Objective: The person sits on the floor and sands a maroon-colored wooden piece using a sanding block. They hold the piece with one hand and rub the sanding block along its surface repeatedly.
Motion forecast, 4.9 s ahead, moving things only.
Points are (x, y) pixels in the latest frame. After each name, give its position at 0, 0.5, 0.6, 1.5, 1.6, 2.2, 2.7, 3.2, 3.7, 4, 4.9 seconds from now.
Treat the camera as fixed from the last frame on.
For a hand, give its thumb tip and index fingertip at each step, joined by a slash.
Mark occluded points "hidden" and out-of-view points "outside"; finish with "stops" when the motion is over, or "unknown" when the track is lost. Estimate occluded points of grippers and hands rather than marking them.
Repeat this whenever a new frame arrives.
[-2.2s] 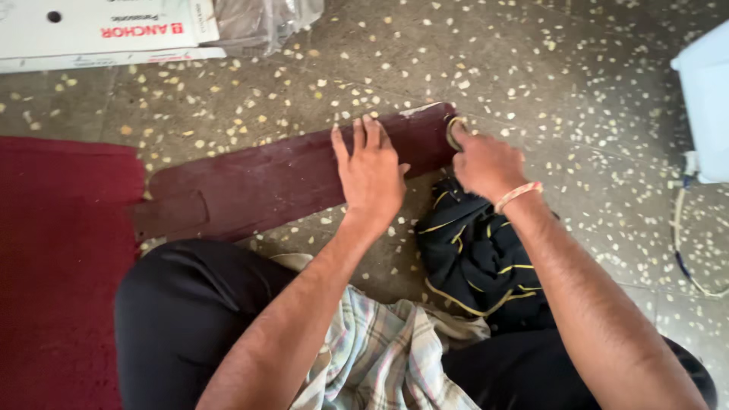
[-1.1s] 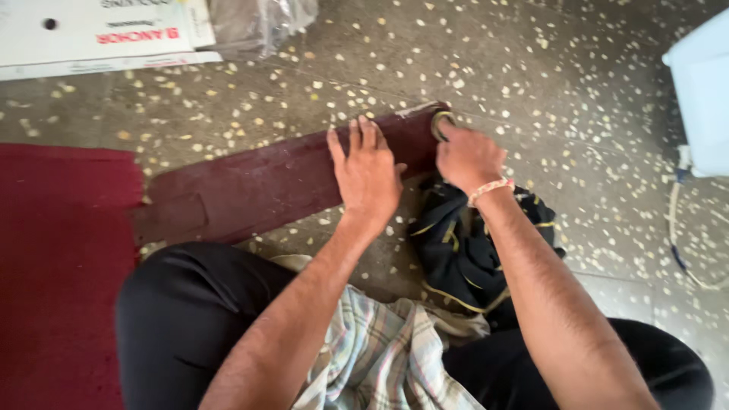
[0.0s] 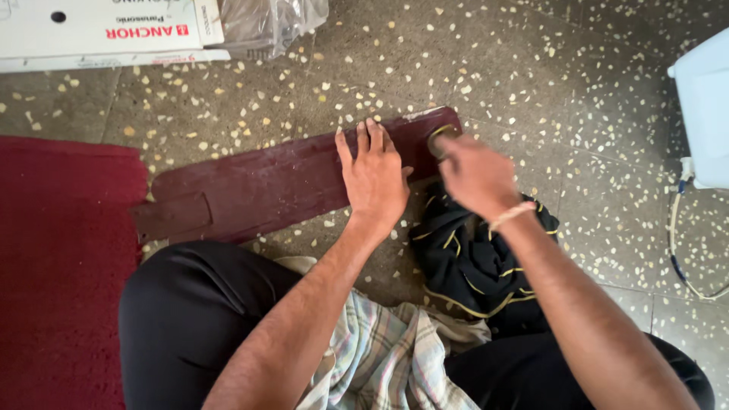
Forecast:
small black and yellow sanding block: (442, 140) (462, 124) (450, 123) (445, 134) (451, 138) (419, 141) (434, 140) (451, 136) (426, 146) (445, 138) (433, 144)
left hand: (405, 170)/(379, 125) (406, 172)/(376, 126) (406, 170)/(377, 125) (404, 165)/(385, 138) stops
right hand: (451, 155)/(445, 136) (452, 131)/(453, 130) (442, 138)/(441, 138) (435, 135)/(449, 121) (436, 132)/(445, 123) (418, 140)/(418, 132) (433, 139)/(432, 131) (443, 131)/(441, 123) (428, 140)/(423, 131) (435, 137)/(431, 129) (435, 140)/(431, 129)

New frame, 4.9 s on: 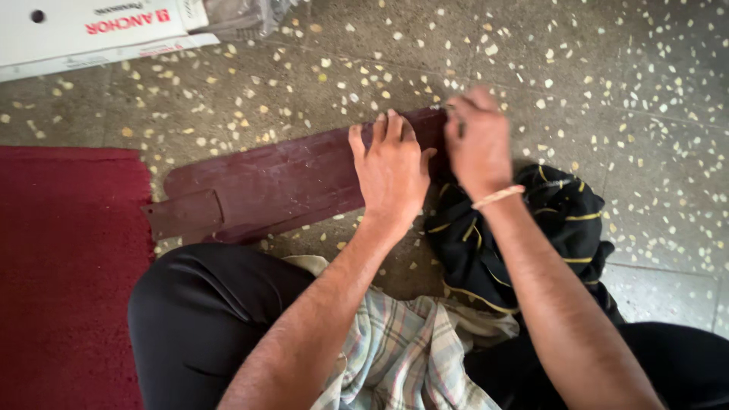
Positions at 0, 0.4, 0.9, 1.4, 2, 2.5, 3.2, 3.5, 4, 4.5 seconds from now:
small black and yellow sanding block: (458, 122) (461, 120) (468, 117) (484, 112) (465, 117) (454, 117) (445, 119) (456, 110) (438, 123) (441, 118)
left hand: (429, 152)/(404, 122) (430, 153)/(404, 121) (430, 154)/(405, 123) (430, 155)/(403, 121) (429, 154)/(404, 122) (427, 153)/(401, 121) (425, 153)/(399, 120) (427, 151)/(399, 117) (414, 154)/(397, 118) (423, 150)/(398, 117)
right hand: (461, 117)/(455, 104) (463, 114)/(457, 101) (470, 112)/(465, 100) (483, 105)/(480, 93) (467, 109)/(463, 98) (456, 113)/(453, 101) (442, 111)/(439, 98) (449, 106)/(447, 97) (435, 111)/(433, 101) (442, 115)/(437, 105)

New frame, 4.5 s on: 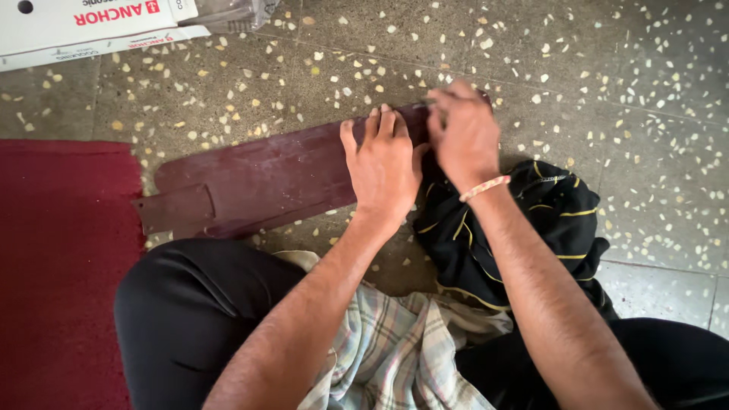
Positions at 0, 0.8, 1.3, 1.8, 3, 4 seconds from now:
small black and yellow sanding block: (439, 115) (449, 112) (460, 106) (445, 117) (492, 111) (483, 100)
right hand: (439, 112)/(434, 103) (444, 106)/(440, 97) (451, 103)/(446, 91) (444, 111)/(439, 99) (489, 103)/(489, 90) (477, 97)/(477, 84)

